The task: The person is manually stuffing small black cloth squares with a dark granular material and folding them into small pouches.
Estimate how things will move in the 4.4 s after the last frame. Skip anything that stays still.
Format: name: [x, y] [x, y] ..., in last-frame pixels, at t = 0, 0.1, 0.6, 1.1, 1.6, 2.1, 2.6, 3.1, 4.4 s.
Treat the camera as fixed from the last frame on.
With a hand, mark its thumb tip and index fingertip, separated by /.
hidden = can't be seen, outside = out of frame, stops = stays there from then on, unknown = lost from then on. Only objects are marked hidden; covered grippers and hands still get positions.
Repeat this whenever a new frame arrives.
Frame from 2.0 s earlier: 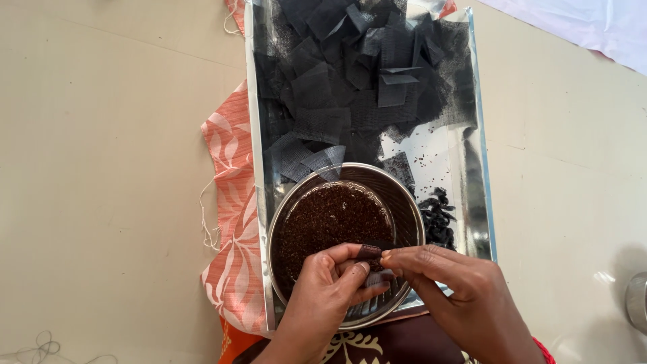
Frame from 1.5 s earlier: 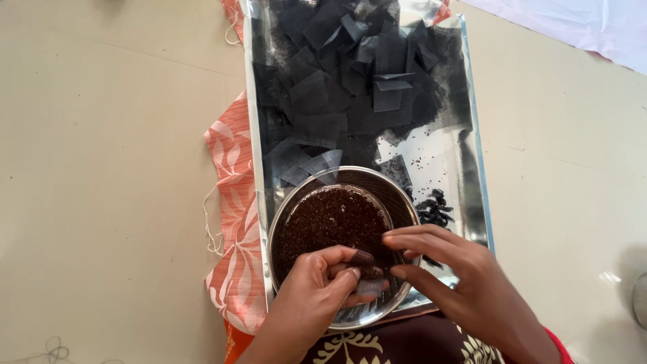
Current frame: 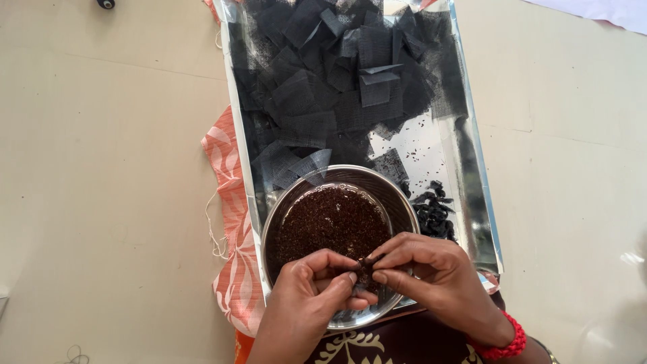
black mesh cloth square: [365, 272] [367, 270] [364, 266] [373, 269] [372, 275] [384, 283] [377, 289] stops
left hand: [353, 275]/[360, 270] [351, 272]/[360, 267] [365, 287]/[360, 262] [370, 277]/[368, 268] [369, 279]/[358, 255] [369, 282]/[367, 268] [368, 282]/[370, 273] [371, 280]/[370, 269] [368, 293]/[368, 287]
right hand: [383, 276]/[376, 271] [386, 271]/[380, 264] [389, 262]/[389, 254] [384, 275]/[377, 257] [381, 293]/[367, 264] [391, 283]/[382, 276] [388, 289]/[378, 282] [379, 296]/[373, 283] [395, 312]/[392, 287]

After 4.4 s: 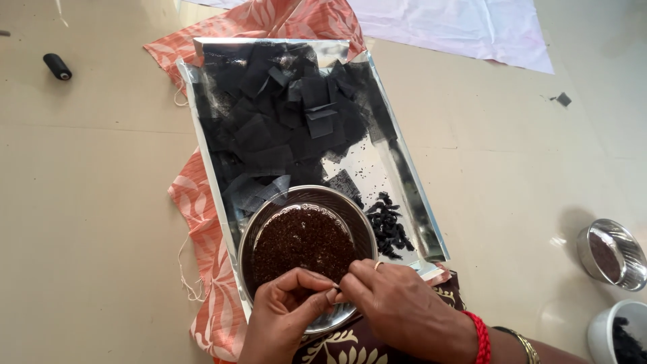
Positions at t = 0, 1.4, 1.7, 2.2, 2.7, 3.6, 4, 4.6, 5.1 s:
black mesh cloth square: [337, 288] [333, 283] [342, 285] [330, 293] [356, 286] hidden hidden hidden hidden
black mesh cloth square: [343, 184] [343, 184] [343, 184] [343, 184] [343, 184] [348, 173] [341, 223] [309, 259] [326, 266]
left hand: [331, 296]/[329, 290] [328, 283]/[322, 270] [335, 292]/[328, 283] [328, 292]/[322, 280] [356, 294]/[347, 288] [332, 278]/[333, 264] [322, 254]/[306, 228] [293, 254]/[296, 252] [313, 259]/[322, 251]
right hand: [355, 308]/[350, 285] [345, 298]/[331, 260] [344, 306]/[356, 294] [346, 319]/[331, 277] [359, 288]/[365, 297] [356, 174]/[358, 173] [353, 218]/[350, 204] [335, 308]/[318, 301] [362, 274]/[352, 268]

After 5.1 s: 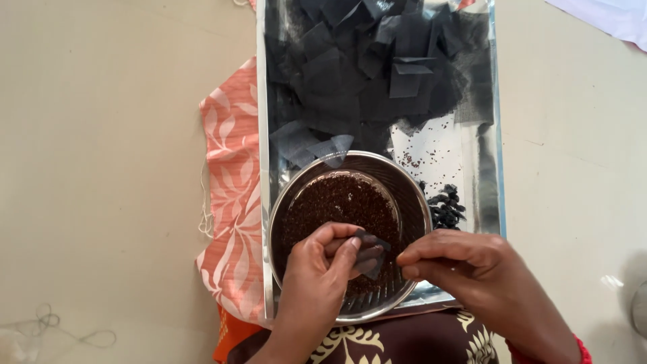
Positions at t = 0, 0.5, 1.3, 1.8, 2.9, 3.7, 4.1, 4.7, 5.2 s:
black mesh cloth square: [370, 254] [365, 267] [361, 267] [365, 266] [367, 265] [380, 261] [384, 263] [386, 265] [389, 263]
left hand: [356, 240]/[366, 232] [365, 250]/[378, 244] [362, 252]/[377, 244] [363, 252]/[377, 245] [360, 250]/[376, 244] [366, 252]/[377, 245] [366, 252]/[380, 243] [372, 258]/[383, 250] [377, 256]/[385, 247]
right hand: [409, 275]/[398, 264] [393, 265]/[383, 252] [401, 268]/[386, 251] [406, 268]/[389, 252] [429, 255]/[415, 235] [421, 268]/[405, 244] [417, 260]/[407, 234] [397, 269]/[392, 249] [399, 262]/[392, 249]

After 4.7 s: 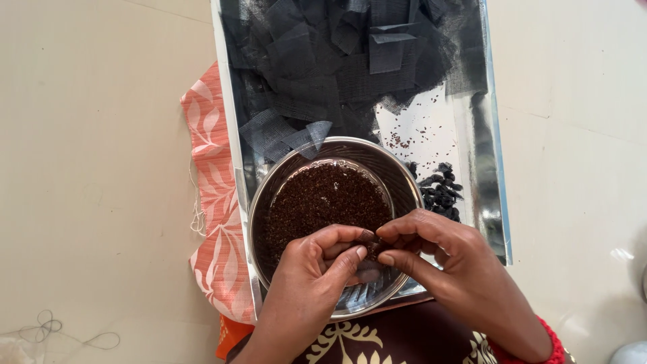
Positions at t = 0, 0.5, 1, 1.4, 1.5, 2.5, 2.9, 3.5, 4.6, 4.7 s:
black mesh cloth square: [370, 258] [372, 256] [366, 243] [367, 248] [367, 248] [363, 249] [366, 250] [365, 248] [370, 246] [371, 246]
left hand: [361, 249]/[373, 240] [364, 247]/[375, 237] [352, 237]/[359, 226] [355, 241]/[365, 231] [354, 239]/[364, 230] [350, 242]/[361, 232] [347, 245]/[358, 236] [353, 248]/[366, 241] [361, 253]/[362, 241] [364, 252]/[364, 241]
right hand: [386, 259]/[382, 238] [390, 252]/[383, 238] [386, 234]/[377, 226] [381, 238]/[372, 230] [383, 237]/[374, 223] [394, 243]/[396, 232] [394, 263]/[375, 237] [381, 254]/[378, 244] [382, 251]/[377, 234] [383, 251]/[378, 237]

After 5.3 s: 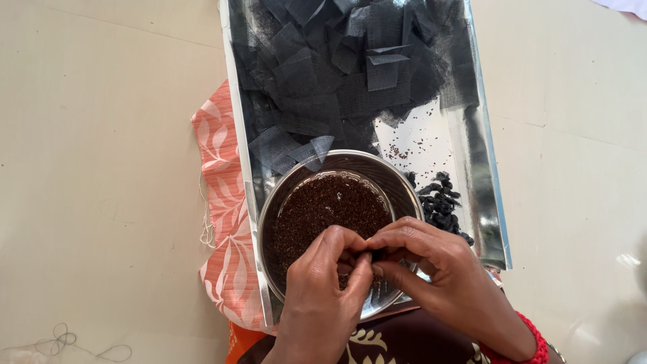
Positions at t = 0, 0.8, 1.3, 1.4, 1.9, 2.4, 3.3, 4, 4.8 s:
black mesh cloth square: [372, 257] [374, 251] [357, 254] [361, 250] [376, 237] [378, 229] [391, 231] [380, 245] [368, 234]
left hand: [370, 258]/[360, 248] [364, 250]/[369, 231] [351, 243]/[353, 230] [354, 244]/[352, 230] [363, 236]/[364, 226] [362, 237]/[360, 226] [387, 240]/[383, 224] [371, 249]/[368, 235] [363, 240]/[357, 235]
right hand: [381, 271]/[370, 246] [385, 256]/[381, 247] [370, 270]/[356, 251] [364, 271]/[360, 252] [387, 244]/[381, 234] [400, 244]/[386, 204] [395, 225]/[394, 228] [404, 257]/[386, 236] [407, 313]/[398, 305]

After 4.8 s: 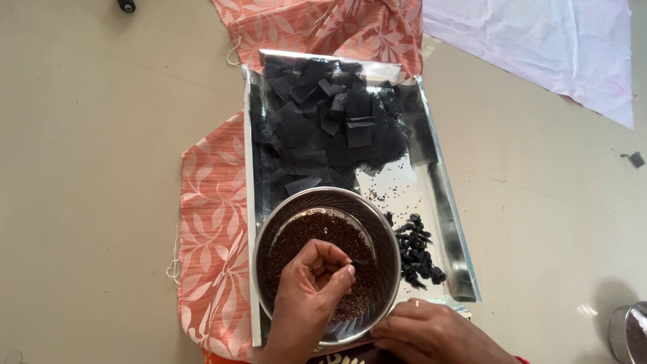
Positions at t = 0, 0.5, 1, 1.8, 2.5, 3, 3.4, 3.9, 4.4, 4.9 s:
black mesh cloth square: [356, 264] [358, 263] [371, 274] [379, 278] [374, 283] [373, 274] [371, 276] [370, 276] [393, 288] hidden
left hand: [352, 269]/[346, 264] [356, 265]/[348, 261] [362, 274]/[355, 265] [375, 284]/[368, 272] [367, 281]/[356, 267] [362, 276]/[347, 263] [364, 281]/[353, 265] [364, 284]/[360, 273] [383, 294]/[386, 283] [365, 282]/[366, 273]
right hand: [386, 338]/[379, 331] [385, 342]/[371, 327] [407, 300]/[392, 279] [382, 278]/[395, 292] [393, 292]/[380, 275] [395, 273]/[388, 279] [386, 278]/[379, 267] [375, 286]/[376, 272] [403, 291]/[404, 289] [377, 151]/[376, 144]

